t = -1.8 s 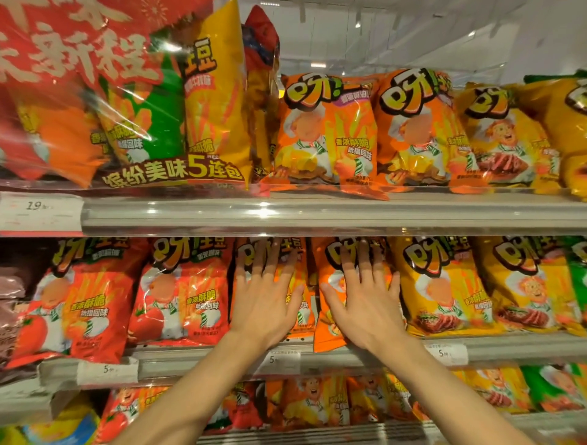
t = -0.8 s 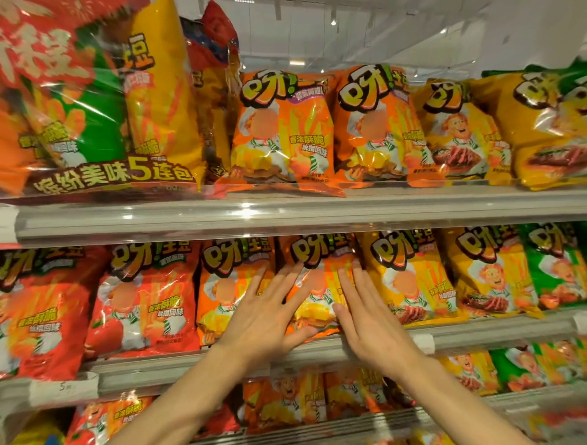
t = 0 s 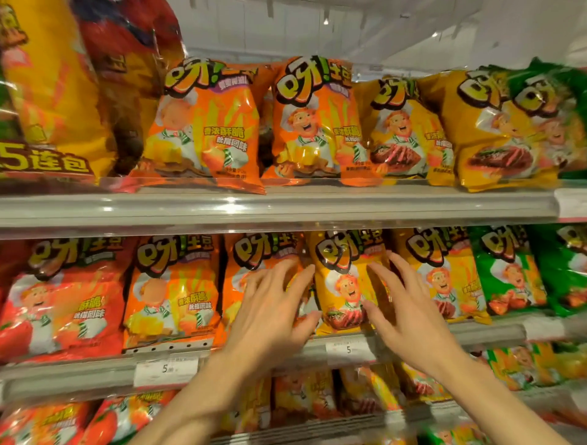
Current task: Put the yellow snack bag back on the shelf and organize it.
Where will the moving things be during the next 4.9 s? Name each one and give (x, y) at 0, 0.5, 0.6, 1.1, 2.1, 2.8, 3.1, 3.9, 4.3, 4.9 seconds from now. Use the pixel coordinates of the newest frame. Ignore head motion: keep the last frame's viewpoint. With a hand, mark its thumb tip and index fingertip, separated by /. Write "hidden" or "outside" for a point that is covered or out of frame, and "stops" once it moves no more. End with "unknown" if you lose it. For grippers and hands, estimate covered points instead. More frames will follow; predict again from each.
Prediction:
yellow potato stick bag: (351, 280) (361, 279) (361, 279) (358, 283) (334, 284) stops
yellow potato stick bag: (444, 273) (444, 273) (444, 273) (444, 273) (444, 273) (445, 275) (441, 276) (440, 277) (444, 278) (425, 277)
left hand: (320, 310)/(311, 267) (366, 310)/(346, 244) (366, 312)/(347, 245) (364, 314)/(348, 242) (412, 297)/(396, 253) (461, 278)/(429, 246) (455, 280)/(429, 248) (439, 269)/(434, 230) (460, 275)/(445, 237) (444, 287)/(432, 250)
right hand: (365, 300)/(372, 262) (382, 309)/(380, 245) (383, 310)/(382, 246) (379, 314)/(379, 239) (454, 291)/(464, 248) (483, 280)/(482, 246) (481, 281)/(476, 255) (466, 274)/(470, 227) (469, 273)/(475, 227) (461, 284)/(460, 279)

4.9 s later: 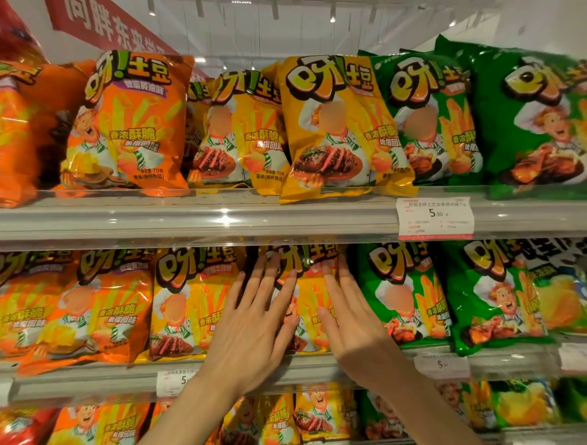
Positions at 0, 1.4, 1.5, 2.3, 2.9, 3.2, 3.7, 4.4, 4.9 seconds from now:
yellow potato stick bag: (305, 298) (283, 301) stops
green potato stick bag: (495, 296) (495, 296) (495, 296) (495, 296) (484, 293) (486, 291) (488, 292) (477, 293) (479, 291)
left hand: (296, 314)/(290, 269) (396, 321)/(379, 269) (397, 323)/(377, 265) (474, 311)/(444, 259) (512, 326)/(484, 259) (511, 319)/(485, 253) (514, 322)/(495, 247) (515, 336)/(492, 250) (518, 299)/(495, 253)
right hand: (328, 311)/(336, 303) (416, 328)/(425, 257) (417, 336)/(424, 255) (518, 296)/(526, 242) (529, 315)/(522, 242) (531, 308)/(531, 237) (543, 326)/(528, 235) (535, 330)/(530, 238) (565, 322)/(584, 239)

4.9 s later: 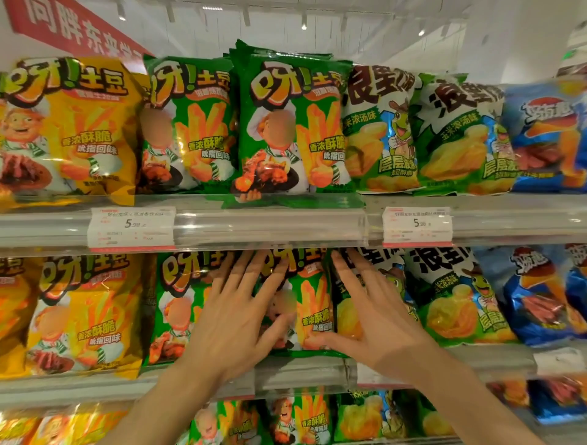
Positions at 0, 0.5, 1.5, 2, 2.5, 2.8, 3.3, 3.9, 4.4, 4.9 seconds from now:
green potato stick bag: (298, 301) (258, 309) stops
green and white corn snack bag: (456, 295) (456, 295) (456, 295) (456, 295) (454, 295) (463, 297) (461, 300) (461, 300) (444, 293) (432, 295)
left hand: (291, 311)/(284, 262) (365, 335)/(359, 284) (363, 343)/(353, 289) (469, 321)/(450, 282) (477, 325)/(460, 283) (476, 327)/(461, 285) (475, 330)/(462, 288) (473, 328)/(456, 295) (463, 316)/(442, 279) (533, 325)/(505, 286)
right hand: (314, 336)/(341, 249) (406, 322)/(396, 281) (401, 324)/(394, 270) (495, 294)/(478, 254) (486, 305)/(474, 274) (485, 271)/(461, 249) (434, 246)/(427, 234) (468, 260)/(462, 242) (480, 306)/(477, 270) (565, 310)/(554, 270)

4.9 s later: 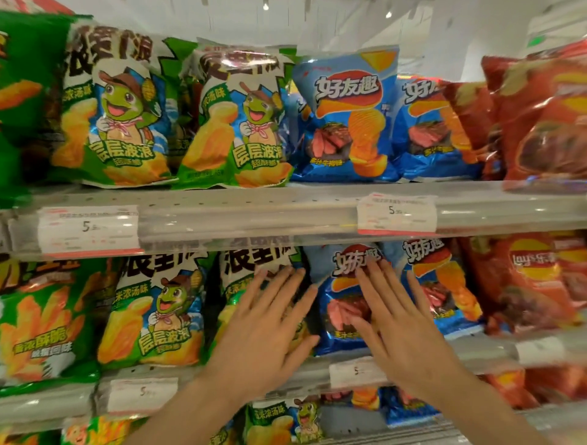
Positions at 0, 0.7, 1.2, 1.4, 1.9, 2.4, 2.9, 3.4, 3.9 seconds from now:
left hand: (314, 335)/(308, 289) (344, 341)/(334, 288) (352, 329)/(341, 273) (355, 332)/(343, 270) (356, 335)/(342, 271) (421, 329)/(401, 279) (436, 330)/(420, 278) (440, 330)/(419, 276) (436, 327)/(418, 270)
right hand: (355, 316)/(361, 271) (381, 331)/(382, 289) (379, 319)/(382, 265) (376, 326)/(375, 268) (378, 325)/(374, 270) (452, 323)/(451, 270) (468, 332)/(466, 280) (461, 325)/(467, 273) (454, 318)/(474, 273)

